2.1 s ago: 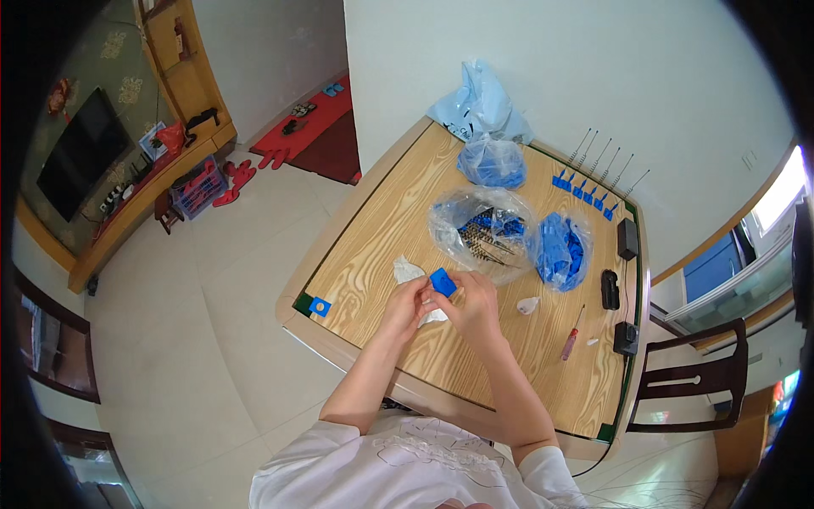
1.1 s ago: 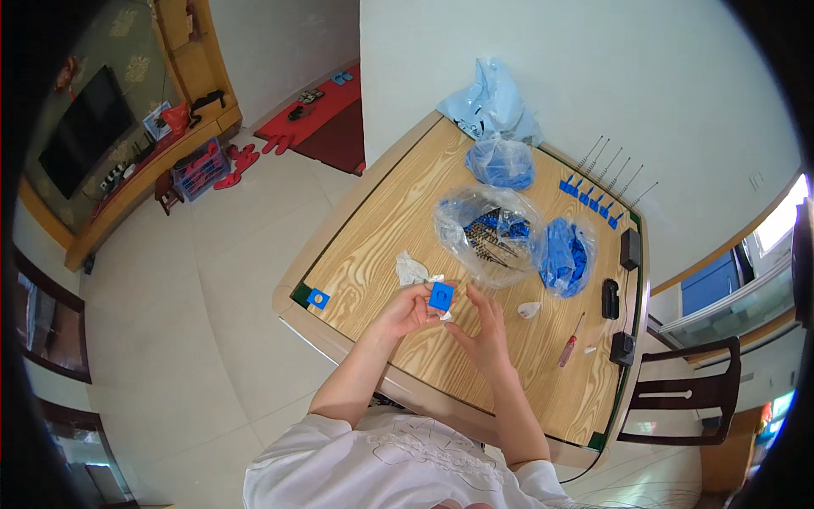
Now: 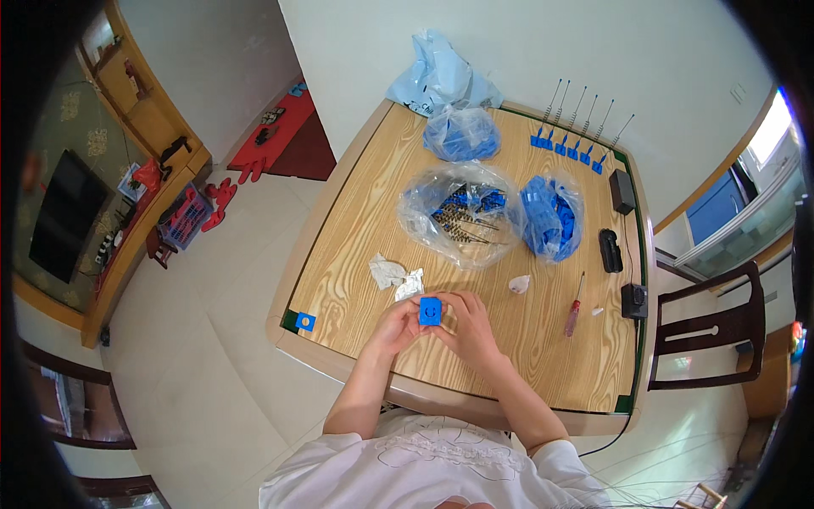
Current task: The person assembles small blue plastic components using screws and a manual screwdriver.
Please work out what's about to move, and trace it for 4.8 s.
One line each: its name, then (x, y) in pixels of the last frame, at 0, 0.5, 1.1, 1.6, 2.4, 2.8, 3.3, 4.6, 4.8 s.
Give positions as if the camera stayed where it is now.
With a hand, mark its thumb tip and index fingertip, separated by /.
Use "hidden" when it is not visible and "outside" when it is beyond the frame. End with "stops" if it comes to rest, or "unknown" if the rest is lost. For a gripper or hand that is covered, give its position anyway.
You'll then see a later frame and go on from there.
left hand: (418, 303)/(438, 296) (422, 310)/(442, 297) (433, 321)/(439, 306) (432, 318)/(440, 310) (422, 314)/(436, 300) stops

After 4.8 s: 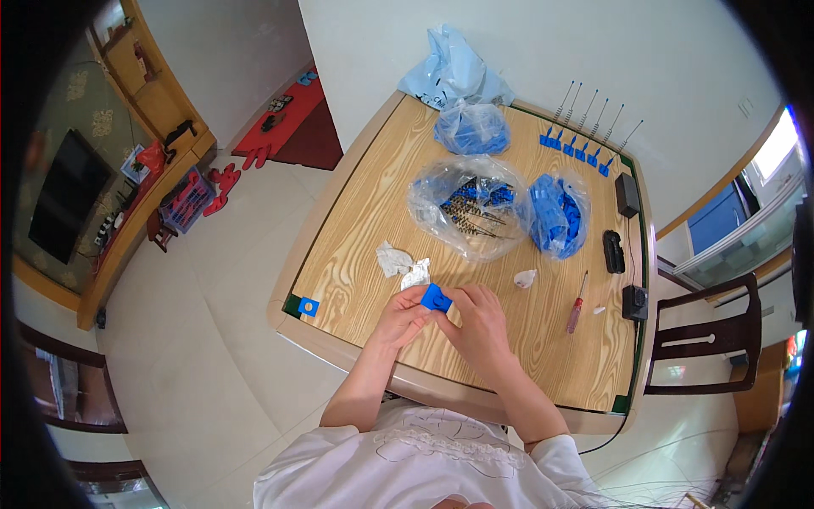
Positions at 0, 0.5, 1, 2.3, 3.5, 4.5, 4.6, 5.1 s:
blue plastic component: (435, 299) (432, 298) (429, 296) (426, 295) (427, 295) (423, 284) stops
left hand: (425, 309)/(433, 288) (424, 309)/(431, 287) (420, 305)/(427, 284) (419, 302)/(428, 285) (421, 303)/(425, 285) (416, 294)/(422, 276) stops

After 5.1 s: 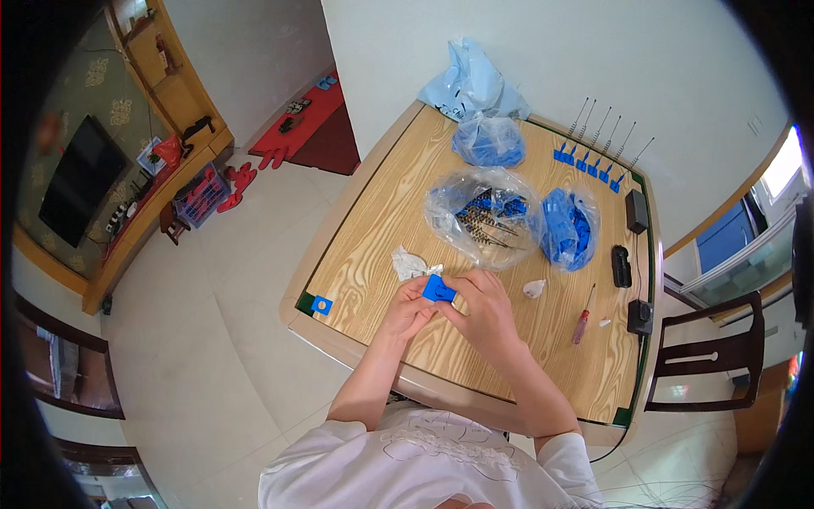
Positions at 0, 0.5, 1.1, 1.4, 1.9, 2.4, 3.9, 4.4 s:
left hand: (431, 300)/(436, 277) (431, 300)/(438, 281) (430, 299)/(437, 276) (435, 295)/(440, 270) (432, 286)/(433, 272) (427, 279)/(433, 269) (436, 277)/(440, 273) (435, 278)/(439, 273)
right hand: (446, 306)/(449, 283) (445, 306)/(451, 284) (446, 304)/(452, 283) (446, 302)/(449, 278) (439, 305)/(444, 279) (468, 291)/(467, 286) (448, 298)/(457, 277) (449, 295)/(455, 276)

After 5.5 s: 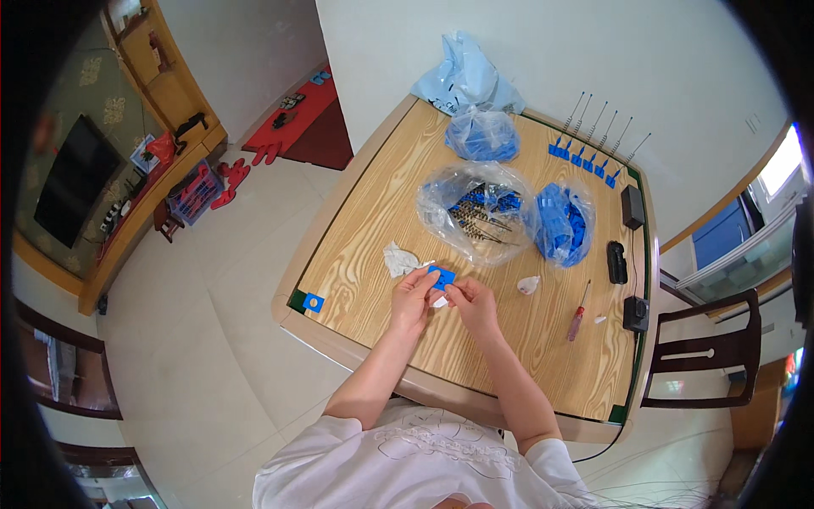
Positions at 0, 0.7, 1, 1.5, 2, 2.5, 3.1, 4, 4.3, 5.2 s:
blue plastic component: (441, 277) (464, 290) (469, 298) (484, 296) (477, 299) stops
left hand: (434, 273)/(437, 266) (459, 288)/(463, 277) (465, 297)/(467, 286) (479, 299)/(482, 289) (474, 301)/(477, 292) stops
right hand: (448, 286)/(448, 291) (474, 293)/(476, 288) (480, 301)/(482, 298) (489, 301)/(492, 294) (481, 308)/(485, 301) (482, 303)/(483, 291) stops

